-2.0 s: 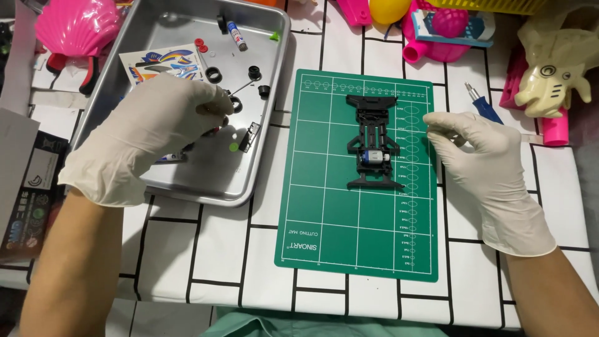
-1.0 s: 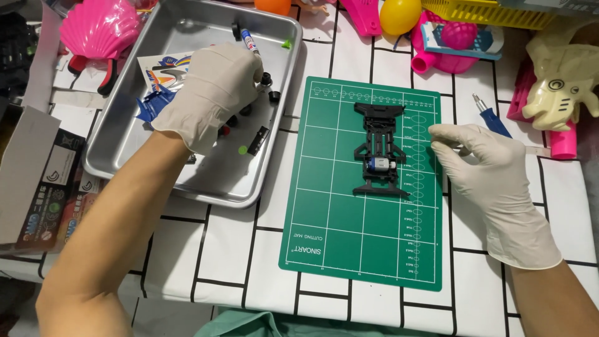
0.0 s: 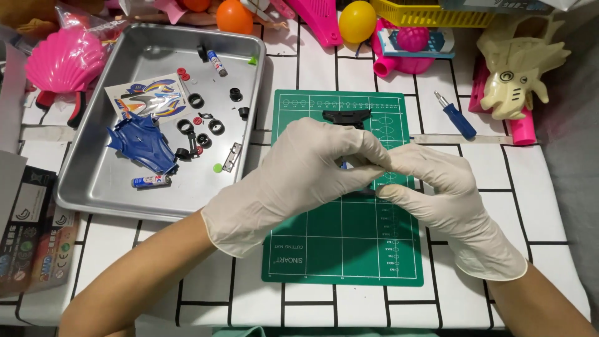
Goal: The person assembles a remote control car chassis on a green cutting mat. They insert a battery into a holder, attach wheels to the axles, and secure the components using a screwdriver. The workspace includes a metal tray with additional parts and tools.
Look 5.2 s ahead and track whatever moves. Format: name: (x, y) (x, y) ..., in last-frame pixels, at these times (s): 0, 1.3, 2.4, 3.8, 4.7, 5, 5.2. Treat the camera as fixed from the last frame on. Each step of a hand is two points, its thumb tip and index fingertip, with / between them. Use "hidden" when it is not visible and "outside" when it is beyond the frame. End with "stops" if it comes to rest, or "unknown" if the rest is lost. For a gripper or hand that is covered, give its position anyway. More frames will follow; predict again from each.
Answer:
black wheel hub: (236, 95) (270, 82) (345, 167) (349, 174) stops
left hand: (378, 170)/(386, 163) (271, 94)/(276, 71) (346, 177)/(347, 155) (354, 181)/(355, 161) (356, 179)/(357, 163) stops
right hand: (379, 191)/(377, 163) (396, 150)/(391, 145) (373, 177)/(364, 169) (373, 177)/(358, 179) (372, 182)/(359, 191) (374, 185)/(363, 196) (373, 181)/(360, 188)

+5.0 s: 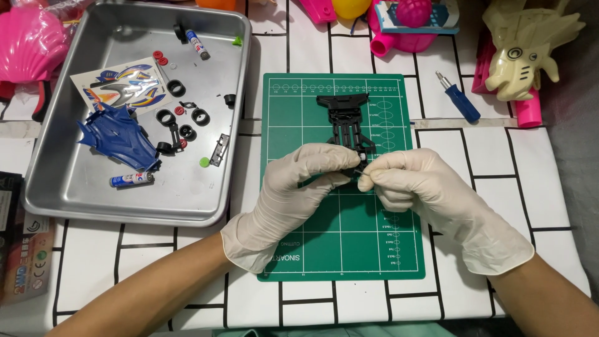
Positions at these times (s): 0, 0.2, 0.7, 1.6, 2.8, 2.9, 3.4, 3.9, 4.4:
right hand: (373, 177)/(361, 190) (372, 173)/(358, 181) (376, 167)/(360, 163) (374, 172)/(359, 178) (379, 168)/(374, 171) (381, 168)/(371, 169) (377, 177)/(361, 178) (373, 173)/(356, 168) (373, 171)/(361, 165)

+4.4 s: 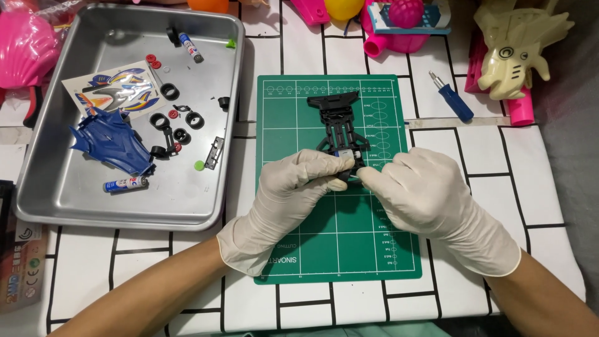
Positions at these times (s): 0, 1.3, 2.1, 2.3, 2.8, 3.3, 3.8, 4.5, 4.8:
right hand: (369, 171)/(356, 166) (371, 171)/(355, 167) (362, 179)/(349, 178) (362, 180)/(348, 178) (363, 178)/(346, 177) (366, 175)/(346, 170) (365, 181)/(350, 177) stops

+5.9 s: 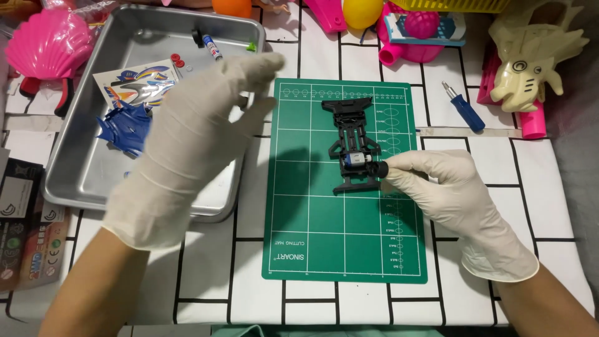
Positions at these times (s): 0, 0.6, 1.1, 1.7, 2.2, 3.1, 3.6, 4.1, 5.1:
black wheel hub: (381, 169) (376, 161) (380, 159) (388, 156) (380, 165) (366, 182) (366, 187) (363, 188) hidden
black rubber tire: (214, 117) (212, 117) (208, 90) (356, 173) (338, 161) (350, 178) (353, 181) (355, 187) (357, 199)
left hand: (266, 95)/(279, 60) (210, 125)/(214, 112) (199, 102)/(212, 66) (358, 190)/(360, 161) (337, 174)/(338, 147) (350, 193)/(350, 164) (352, 195)/(350, 165) (353, 204)/(351, 172) (358, 225)/(352, 185)
right hand: (388, 178)/(381, 168) (386, 173)/(382, 158) (386, 167)/(382, 161) (396, 164)/(390, 157) (384, 169)/(377, 162) (375, 187)/(369, 178) (373, 192)/(368, 182) (369, 192)/(366, 184) (370, 201)/(369, 195)

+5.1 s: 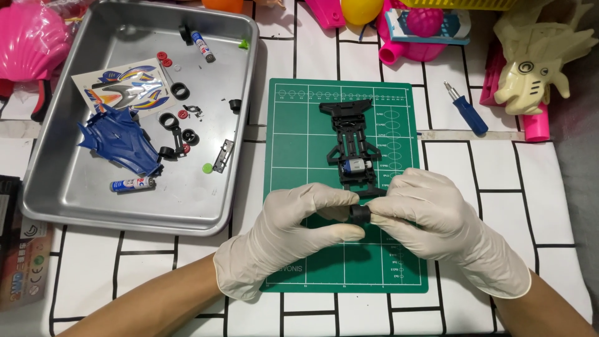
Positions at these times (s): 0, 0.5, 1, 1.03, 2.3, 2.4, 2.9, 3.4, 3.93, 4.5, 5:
black rubber tire: (359, 214) (358, 207) (355, 200) (355, 200) (351, 205) (352, 207) (352, 204) (356, 197) (355, 200) (378, 162) (397, 133)
left hand: (360, 240)/(353, 199) (354, 224)/(350, 192) (352, 214)/(348, 187) (352, 215)/(348, 187) (352, 222)/(344, 194) (346, 230)/(342, 197) (353, 225)/(345, 194) (357, 206)/(352, 186) (358, 205)/(353, 190) (349, 187)/(342, 153) (355, 190)/(343, 145)
right hand: (372, 214)/(371, 207) (368, 201)/(367, 197) (361, 191)/(361, 190) (361, 192)/(361, 190) (358, 199)/(357, 198) (357, 202)/(357, 199) (359, 198)/(359, 204) (360, 191)/(355, 196) (359, 196)/(355, 204) (402, 160)/(402, 158) (451, 114)/(417, 118)

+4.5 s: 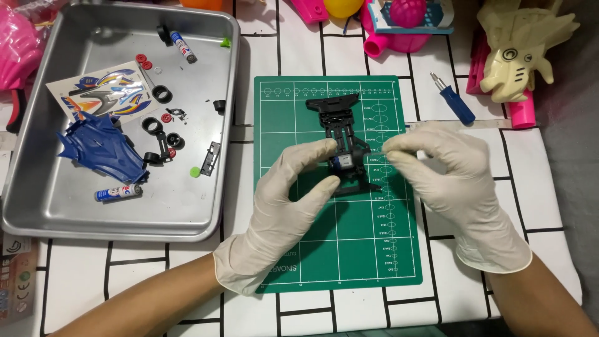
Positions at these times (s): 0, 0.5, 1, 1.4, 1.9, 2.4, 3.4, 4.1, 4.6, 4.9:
black rubber tire: (365, 154) (382, 124) stops
left hand: (336, 181)/(327, 147) (344, 183)/(329, 139) (339, 182)/(326, 139) (337, 181)/(331, 145) (337, 180)/(331, 144) (336, 180)/(335, 144) (338, 186)/(340, 148) (338, 186)/(329, 146) (334, 184)/(333, 151) (338, 185)/(331, 151)
right hand: (387, 151)/(388, 149) (434, 102)/(402, 108) (340, 174)/(332, 145) (340, 163)/(330, 155) (340, 173)/(332, 150) (337, 179)/(325, 150) (343, 182)/(328, 154) (350, 175)/(333, 158) (348, 165)/(353, 169) (347, 164)/(342, 161)

